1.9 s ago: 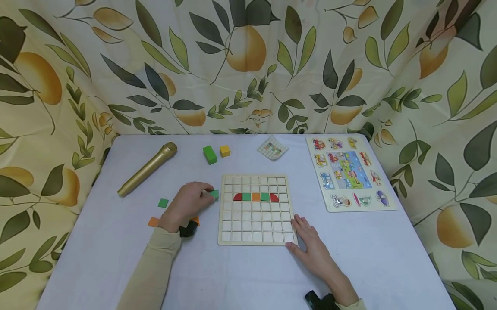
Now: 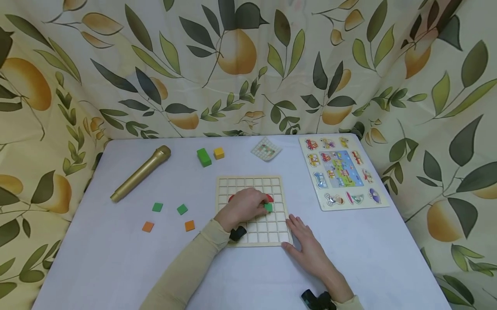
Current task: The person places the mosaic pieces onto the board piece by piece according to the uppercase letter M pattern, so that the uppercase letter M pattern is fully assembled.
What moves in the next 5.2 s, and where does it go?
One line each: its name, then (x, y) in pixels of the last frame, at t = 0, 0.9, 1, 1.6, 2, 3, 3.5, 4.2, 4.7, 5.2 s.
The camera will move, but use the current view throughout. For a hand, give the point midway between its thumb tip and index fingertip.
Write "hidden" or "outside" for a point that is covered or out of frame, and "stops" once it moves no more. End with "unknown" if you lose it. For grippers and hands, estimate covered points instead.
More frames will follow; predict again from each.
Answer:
green square mosaic tile: (182, 209) (182, 209) (182, 209) (182, 209) (182, 209) (182, 208) (182, 206) (197, 196) (218, 194) (238, 199)
left hand: (277, 209) (279, 208) (279, 208) (269, 202) (239, 195) (192, 210) (191, 208) (207, 197) (228, 194) (247, 200)

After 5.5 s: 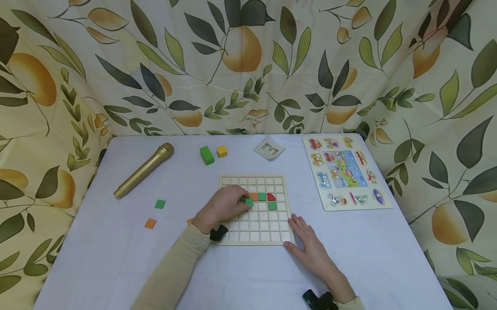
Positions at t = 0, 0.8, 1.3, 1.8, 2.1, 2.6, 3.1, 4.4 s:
green square mosaic tile: (160, 204) (160, 204) (160, 204) (160, 204) (160, 204) (160, 204) (160, 203) (177, 196)
left hand: (258, 203) (263, 206) (263, 206) (250, 201) (233, 194) (195, 193) (170, 199) (187, 197)

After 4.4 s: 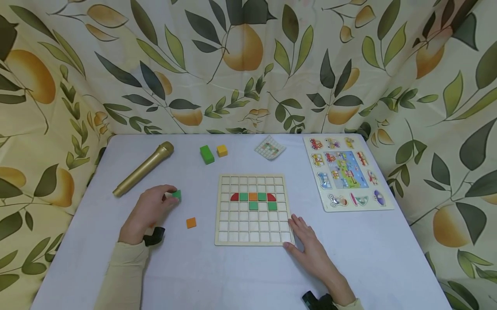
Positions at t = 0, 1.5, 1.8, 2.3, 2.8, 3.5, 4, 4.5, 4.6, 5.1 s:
green square mosaic tile: (176, 195) (234, 205) stops
orange square mosaic tile: (191, 223) (191, 223) (191, 223) (191, 223) (191, 223) (191, 222) (191, 216) (207, 206) (210, 205) (230, 201)
left hand: (186, 196) (245, 205) (244, 206) (242, 205) (210, 204) (198, 223) (199, 217) (214, 208) (218, 207) (239, 204)

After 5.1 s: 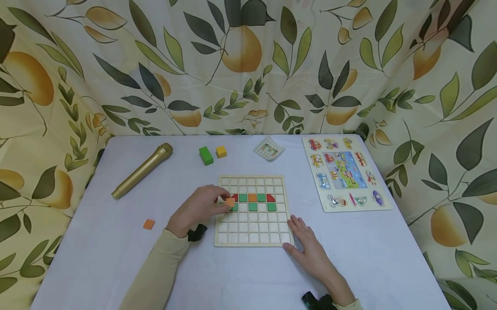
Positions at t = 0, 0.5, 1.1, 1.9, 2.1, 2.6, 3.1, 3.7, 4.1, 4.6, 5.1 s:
orange square mosaic tile: (230, 202) (251, 200) (269, 211) (273, 216) stops
orange square mosaic tile: (148, 224) (148, 224) (148, 224) (148, 224) (148, 224) (148, 224) (148, 224) (148, 224) (148, 224) (149, 218) (177, 201)
left hand: (239, 205) (260, 204) (277, 214) (280, 219) (281, 219) (263, 212) (216, 207) (169, 214) (160, 225) (158, 220) (185, 205)

